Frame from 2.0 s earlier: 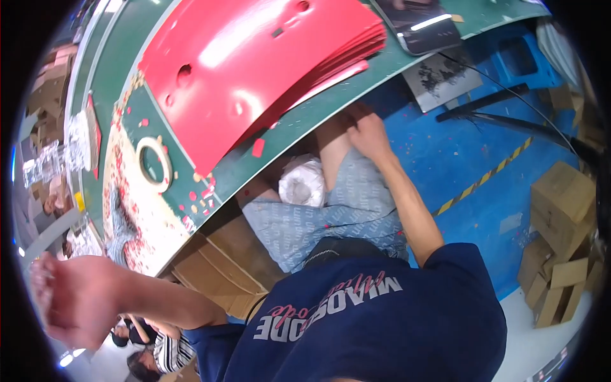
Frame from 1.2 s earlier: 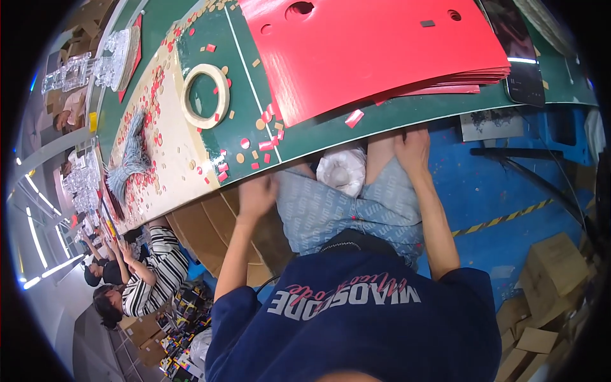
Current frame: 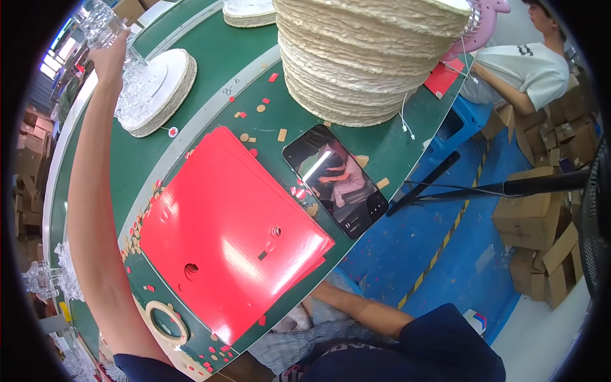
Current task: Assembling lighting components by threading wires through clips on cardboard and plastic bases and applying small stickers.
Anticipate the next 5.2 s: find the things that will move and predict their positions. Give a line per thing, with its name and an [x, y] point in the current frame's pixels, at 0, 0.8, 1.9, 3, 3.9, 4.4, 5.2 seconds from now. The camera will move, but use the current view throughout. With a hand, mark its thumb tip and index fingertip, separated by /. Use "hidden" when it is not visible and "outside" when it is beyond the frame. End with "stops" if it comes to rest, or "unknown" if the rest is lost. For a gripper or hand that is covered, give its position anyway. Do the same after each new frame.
clear castle lamp with round white base: [138, 76] [29, 227] [374, 377] [331, 335] outside outside [289, 376]
right hand: [282, 276]/[281, 263] [296, 362]/[288, 356] [474, 365]/[470, 323] [348, 333]/[338, 298] [320, 368]/[312, 336] outside outside

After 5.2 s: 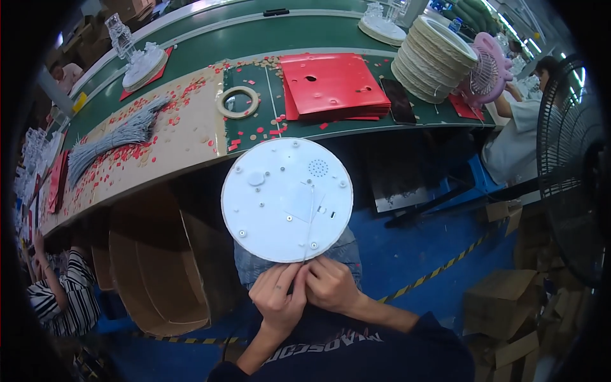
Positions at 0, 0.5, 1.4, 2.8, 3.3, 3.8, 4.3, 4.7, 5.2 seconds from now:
clear castle lamp with round white base: [286, 200] [284, 199] [311, 219] hidden hidden hidden hidden hidden hidden
red and brown punched cardboard sheet: [332, 84] [332, 84] [329, 84] [300, 206] [297, 202] [302, 203] [298, 202] [290, 204] [284, 194]
left hand: [304, 269]/[297, 262] [290, 268]/[290, 269] [259, 245]/[249, 257] [210, 241]/[248, 238] [241, 242]/[253, 231] [256, 213]/[226, 170] [262, 201]/[243, 167] [257, 194]/[251, 166] [227, 205]/[230, 204]
right hand: [303, 277]/[306, 272] [307, 264]/[289, 234] [348, 121]/[340, 86] [358, 175]/[362, 191] [351, 182]/[359, 163] [353, 172]/[353, 152] [356, 161]/[364, 127] [320, 214]/[313, 174] [318, 240]/[318, 197]

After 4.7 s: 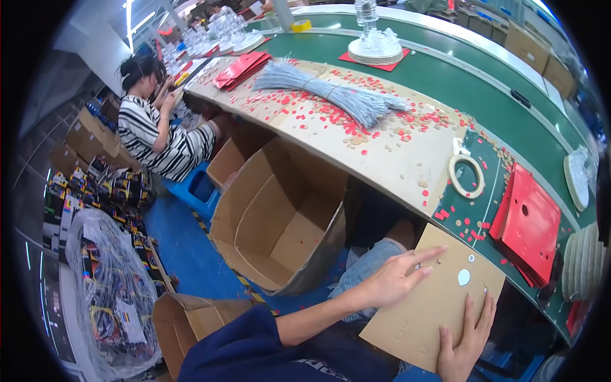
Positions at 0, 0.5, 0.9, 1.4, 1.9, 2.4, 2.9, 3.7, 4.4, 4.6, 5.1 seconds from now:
red and brown punched cardboard sheet: [436, 298] [443, 292] [443, 297] [445, 290] [446, 287] [441, 287] [443, 293] [442, 289] [440, 286] [434, 287] [432, 276]
left hand: [426, 270]/[440, 242] [404, 263]/[406, 263] [390, 346]/[424, 303] [395, 331]/[425, 292] [395, 320]/[397, 289] [394, 327]/[410, 294] [394, 337]/[386, 306] [400, 345]/[415, 305] [421, 342]/[453, 303] [422, 343]/[439, 317] [425, 341]/[442, 309]
right hand: [444, 325]/[470, 295] [424, 339]/[455, 311] [429, 350]/[460, 326] [434, 349]/[463, 328] [452, 342]/[466, 335] [463, 298]/[474, 276] [470, 295]/[488, 266] [449, 270]/[450, 243] [373, 138]/[384, 109] [356, 122]/[368, 95] [371, 122]/[368, 107]

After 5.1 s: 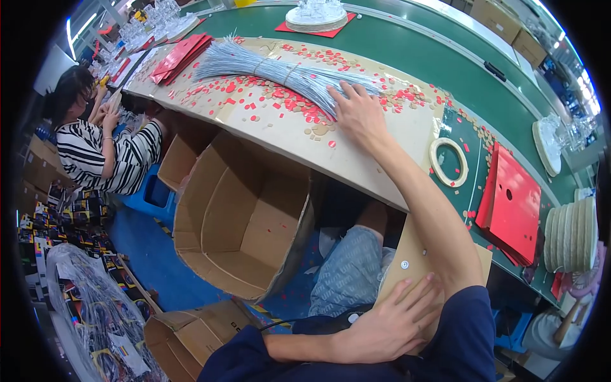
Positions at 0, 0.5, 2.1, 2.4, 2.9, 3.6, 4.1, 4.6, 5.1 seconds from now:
red and brown punched cardboard sheet: [422, 277] [426, 277] [428, 296] [428, 292] [433, 291] [430, 297] [421, 294] [422, 300] [428, 290]
thin grey twist-tie wire: hidden hidden [500, 346] [505, 334] [503, 337] [488, 352] [488, 344] [486, 335] [487, 337]
left hand: [424, 342]/[436, 309] [426, 342]/[443, 307] [407, 355]/[445, 328] [400, 357]/[438, 335] [406, 356]/[442, 334] unknown
right hand: [335, 105]/[330, 87] [332, 110]/[333, 98] [465, 339]/[465, 333] [455, 343]/[455, 334] [453, 342]/[450, 332] [452, 334]/[448, 328] [448, 335]/[450, 326] [442, 335]/[446, 324] [441, 341]/[445, 325]

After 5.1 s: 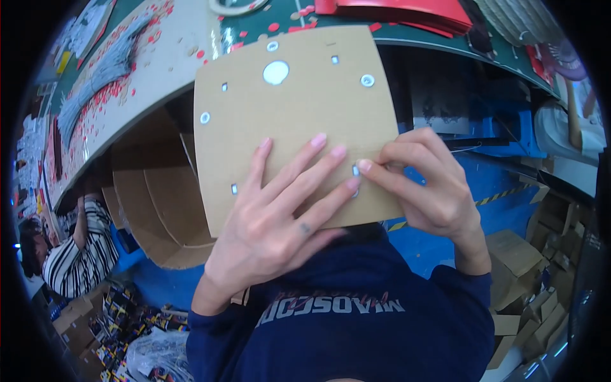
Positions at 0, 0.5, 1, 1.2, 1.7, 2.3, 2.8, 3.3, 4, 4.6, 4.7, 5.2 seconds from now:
red and brown punched cardboard sheet: [294, 129] [303, 119] [305, 125] [307, 125] [303, 125] [304, 123] [305, 120] [310, 112] [313, 110] [317, 114] [315, 118] [307, 118]
thin grey twist-tie wire: [465, 150] [499, 151] [444, 153] [494, 155] [492, 166] [488, 150] [394, 168] [387, 157] [460, 154] [386, 161] [381, 159] [350, 155]
left hand: [334, 236]/[342, 185] [335, 230]/[357, 175] [340, 238]/[366, 181] [339, 237]/[366, 183] [334, 235]/[361, 185] unknown
right hand: [392, 187]/[365, 162] [418, 180]/[399, 156] [417, 191]/[395, 163] [423, 196]/[397, 164] [420, 203]/[392, 167] [422, 198]/[394, 162] [422, 189]/[401, 160] [416, 174]/[406, 148] [371, 187]/[373, 153] [377, 219]/[388, 135] [383, 213]/[388, 134] [337, 176]/[305, 160]

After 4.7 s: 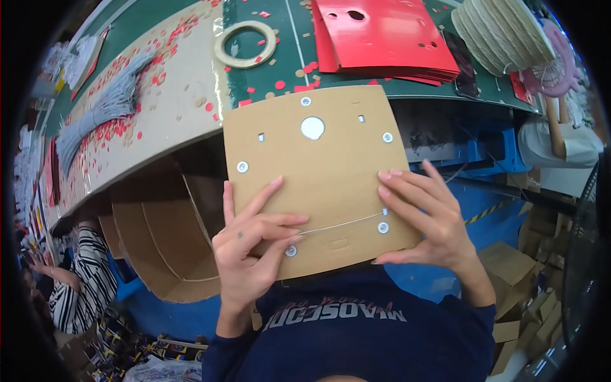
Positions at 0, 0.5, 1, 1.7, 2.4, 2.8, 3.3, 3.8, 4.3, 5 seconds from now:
red and brown punched cardboard sheet: [320, 181] [316, 185] [320, 185] [321, 184] [319, 187] [316, 189] [318, 189] [322, 191] [327, 192] [317, 192]
thin grey twist-tie wire: [377, 216] [352, 217] [353, 225] [391, 208] [392, 210] [333, 239] [332, 239] [367, 222] [343, 241] [331, 237]
left hand: [288, 233]/[288, 239] [295, 251]/[278, 235] [321, 281]/[296, 246] [323, 276]/[296, 245] [321, 284]/[294, 247] [326, 287]/[272, 244] [330, 286]/[269, 225] [319, 290]/[292, 237] [291, 249]/[290, 254] [262, 250]/[258, 256]
right hand: [379, 257]/[382, 193] [341, 231]/[315, 223] [344, 241]/[310, 228] [349, 259]/[315, 229] [359, 259]/[318, 235] [364, 244]/[338, 224] [360, 250]/[334, 228] [346, 255]/[328, 234] [338, 286]/[331, 245] [331, 287]/[313, 244]

